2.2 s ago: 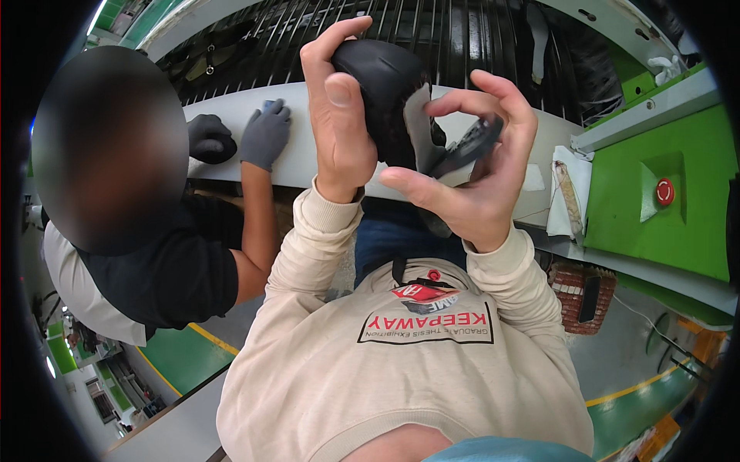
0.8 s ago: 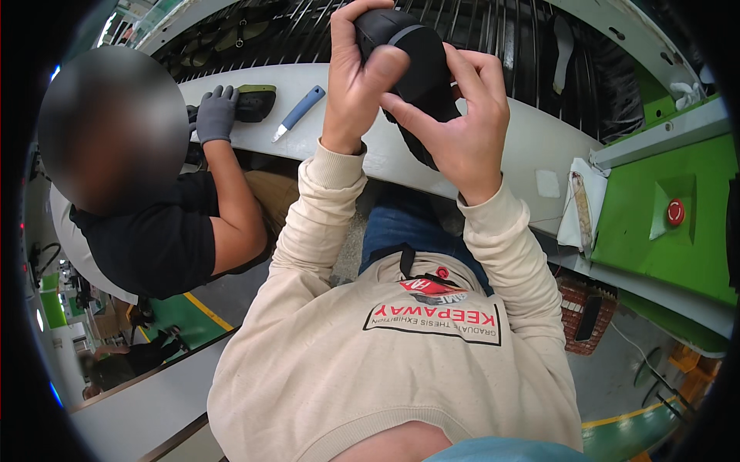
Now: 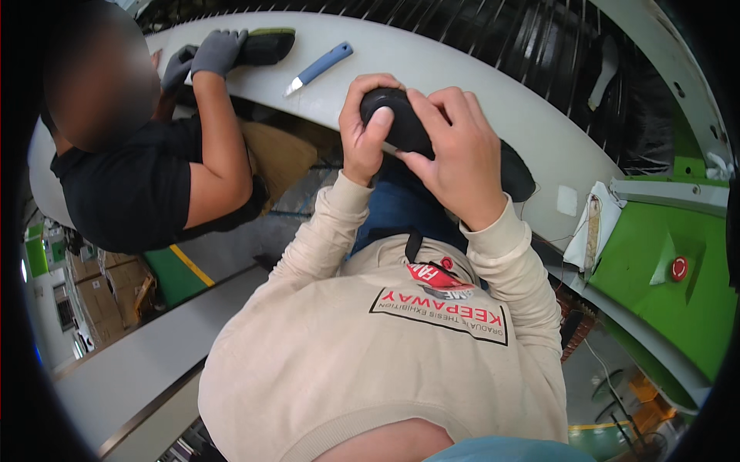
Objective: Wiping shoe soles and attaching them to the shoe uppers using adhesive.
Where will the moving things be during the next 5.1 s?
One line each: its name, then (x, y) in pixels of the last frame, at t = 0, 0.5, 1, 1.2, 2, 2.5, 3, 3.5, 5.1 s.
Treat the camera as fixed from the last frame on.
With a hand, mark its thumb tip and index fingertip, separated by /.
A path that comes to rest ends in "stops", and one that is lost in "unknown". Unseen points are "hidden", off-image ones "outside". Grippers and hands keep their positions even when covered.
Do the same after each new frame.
black buckled shoe on green last: (422, 129) (418, 132) (421, 132) (421, 136) (439, 133) (440, 132) (438, 129) (434, 132) (479, 123)
left hand: (392, 110)/(392, 83) (398, 114)/(392, 91) (397, 114)/(392, 91) (397, 110)/(394, 90) (373, 97)/(379, 85) (381, 91)/(386, 82) (434, 106)/(406, 77) (429, 109)/(396, 84) (449, 143)/(451, 114)
right hand: (410, 154)/(416, 98) (418, 137)/(424, 99) (423, 122)/(446, 86) (421, 127)/(451, 93) (508, 158)/(516, 148) (494, 147)/(498, 139) (466, 144)/(477, 130) (462, 139)/(478, 134) (509, 123)/(528, 82)

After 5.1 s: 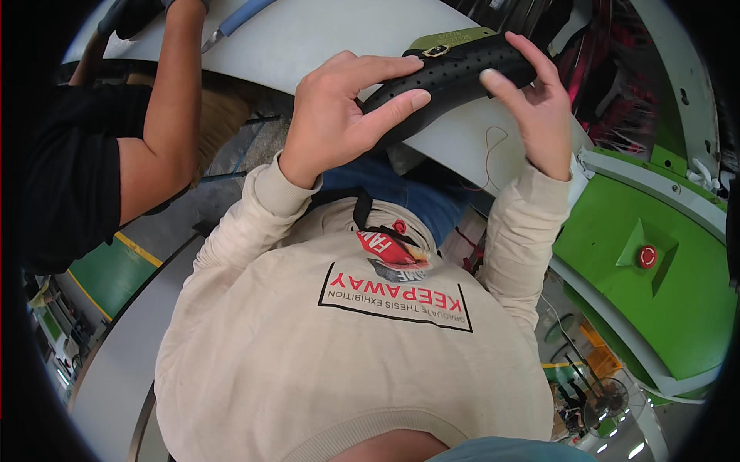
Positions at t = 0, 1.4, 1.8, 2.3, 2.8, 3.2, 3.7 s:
black buckled shoe on green last: (449, 76) (404, 65) (405, 71) (407, 73) (408, 83) (433, 106) (451, 113)
left hand: (411, 98)/(416, 64) (311, 76)/(320, 78) (323, 95)/(330, 112) (309, 121)/(342, 133) (318, 121)/(329, 120) (380, 139)/(371, 95) (407, 144)/(409, 94)
right hand: (485, 79)/(512, 37) outside (491, 4)/outside (498, 3)/outside (505, 38)/(498, 10) (508, 123)/(514, 84) (485, 144)/(501, 103)

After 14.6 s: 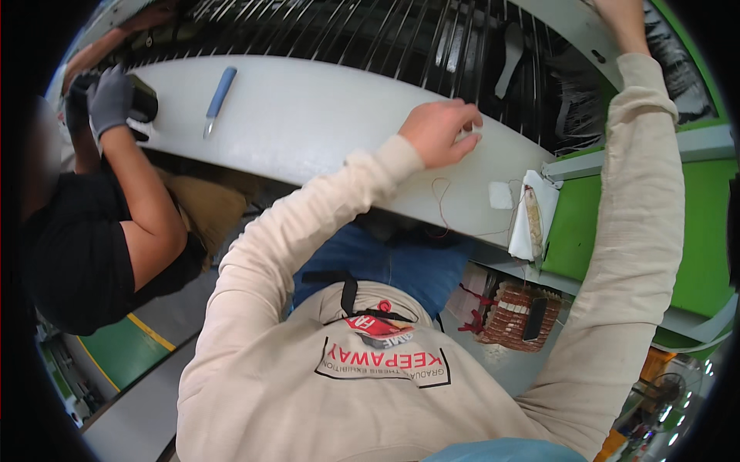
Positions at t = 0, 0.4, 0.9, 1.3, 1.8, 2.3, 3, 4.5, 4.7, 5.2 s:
black shoe upper with white bottom: (510, 58) (492, 62) (456, 79) (406, 107) (350, 105) (381, 136) (443, 154) (420, 177) (427, 174) (426, 155)
dark grey shoe sole: hidden hidden hidden hidden hidden (558, 172) (533, 177) (504, 149) (466, 137) (450, 160)
white cloth: (532, 216) (532, 216) (532, 216) (532, 216) (532, 216) (532, 216) (532, 216) (532, 216) (532, 216) (530, 195)
left hand: (473, 142)/(475, 130) (502, 114)/(509, 86) (430, 50)/(440, 33) (368, 117)/(408, 66) (364, 78)/(360, 54) (384, 75)/(384, 35) (439, 85)/(484, 60) (427, 99)/(474, 68) (425, 94)/(474, 61) (430, 77)/(469, 50)
right hand: outside outside outside outside (612, 3)/(609, 2) (494, 166)/(498, 148) (502, 183)/(498, 167) (485, 160)/(488, 148) (462, 146)/(488, 127) (527, 219)/(536, 198)

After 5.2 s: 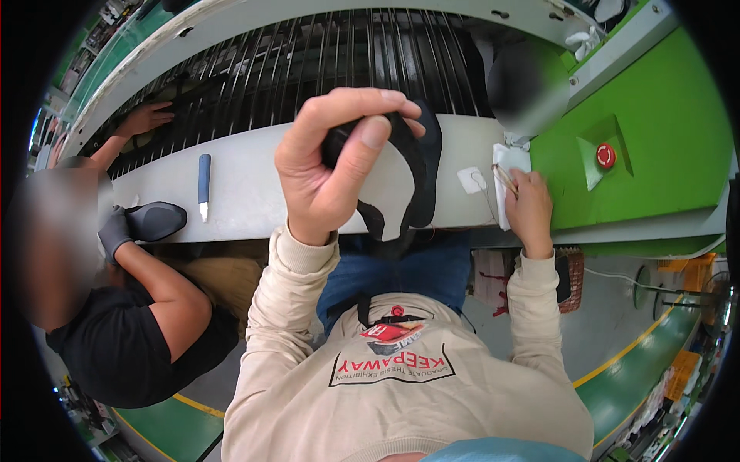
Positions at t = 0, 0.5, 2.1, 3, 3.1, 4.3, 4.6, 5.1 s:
black shoe upper with white bottom: (388, 180) (393, 191) (381, 242) (389, 198) (368, 172) (369, 200) stops
scraper tool with tape-wrapped handle: (510, 185) (627, 160) (519, 238) (535, 200) (531, 203) (495, 242) (515, 219) (495, 222)
white cloth: (508, 171) (670, 50) (473, 217) (502, 191) (501, 189) (496, 191) (503, 186) (496, 179)
left hand: (372, 127)/(389, 98) (414, 133)/(425, 99) (398, 107)/(398, 76) (353, 126)/(352, 79) (326, 89)/(321, 55) (442, 202)/(479, 194) (471, 179)/(481, 173) (492, 152)/(488, 139)
right hand: (514, 192)/(515, 171) (638, 126)/(618, 85) (502, 232)/(508, 226) (526, 198)/(535, 185) (517, 201)/(527, 189) (484, 234)/(498, 217) (497, 220)/(528, 194) (484, 228)/(501, 201)

